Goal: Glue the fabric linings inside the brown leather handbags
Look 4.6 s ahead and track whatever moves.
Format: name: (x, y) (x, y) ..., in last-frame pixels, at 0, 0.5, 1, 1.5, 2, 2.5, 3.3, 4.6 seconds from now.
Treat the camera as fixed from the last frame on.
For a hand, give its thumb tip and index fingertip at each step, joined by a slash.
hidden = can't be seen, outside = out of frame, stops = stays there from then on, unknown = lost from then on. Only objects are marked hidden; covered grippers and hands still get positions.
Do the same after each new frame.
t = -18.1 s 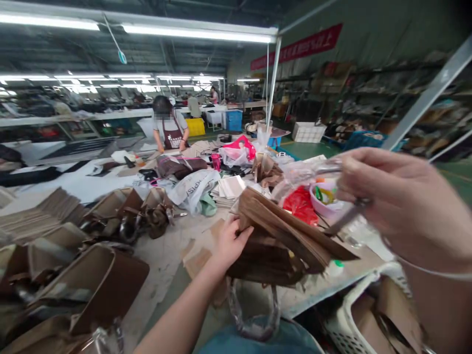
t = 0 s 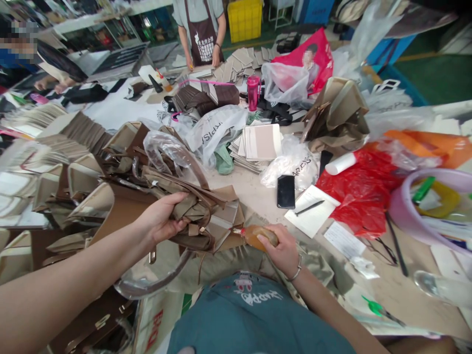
brown leather handbag: (198, 216) (201, 204) (203, 202) (204, 201) (207, 201) (206, 201) (209, 201) (211, 199)
amber glue squeeze bottle: (260, 237) (259, 238) (262, 231) (259, 236) (263, 229) (265, 217) (275, 195) (280, 196)
left hand: (190, 198)/(192, 197) (200, 184)/(202, 183) (200, 178)/(203, 178) (203, 175)/(205, 174) (203, 172)/(207, 171) (204, 169)/(206, 168) (205, 167)/(209, 168) (207, 166)/(210, 166)
right hand: (261, 235)/(263, 231) (263, 243)/(262, 234) (266, 235)/(266, 227) (263, 237)/(264, 230) (266, 230)/(268, 224) (270, 220)/(272, 213) (281, 201)/(287, 193) (285, 197)/(290, 191)

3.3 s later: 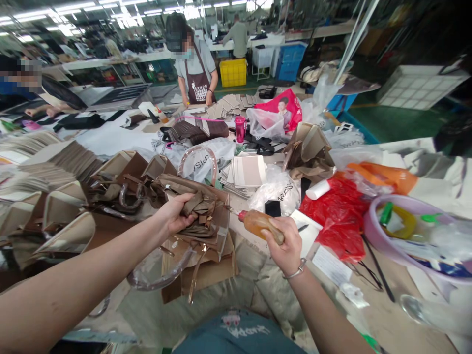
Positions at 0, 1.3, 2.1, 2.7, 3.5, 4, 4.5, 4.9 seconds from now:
brown leather handbag: (198, 231) (200, 229) (199, 228) (198, 228) (197, 228) (189, 239) (181, 251) (198, 266)
amber glue squeeze bottle: (260, 224) (265, 225) (256, 239) (256, 240) (254, 247) (271, 264) (286, 280) (297, 291)
right hand: (265, 230)/(269, 223) (269, 226)/(273, 220) (260, 238)/(262, 234) (259, 239)/(262, 235) (257, 247)/(258, 241) unknown

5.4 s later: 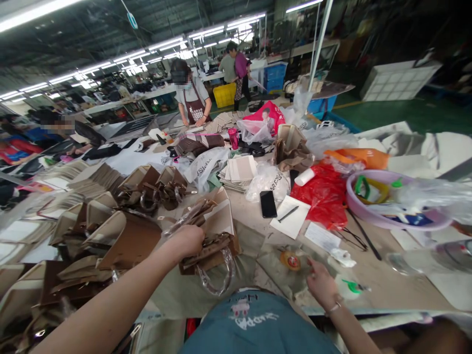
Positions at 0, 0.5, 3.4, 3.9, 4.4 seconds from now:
right hand: (310, 275)/(305, 261) (253, 232)/(251, 225) unknown

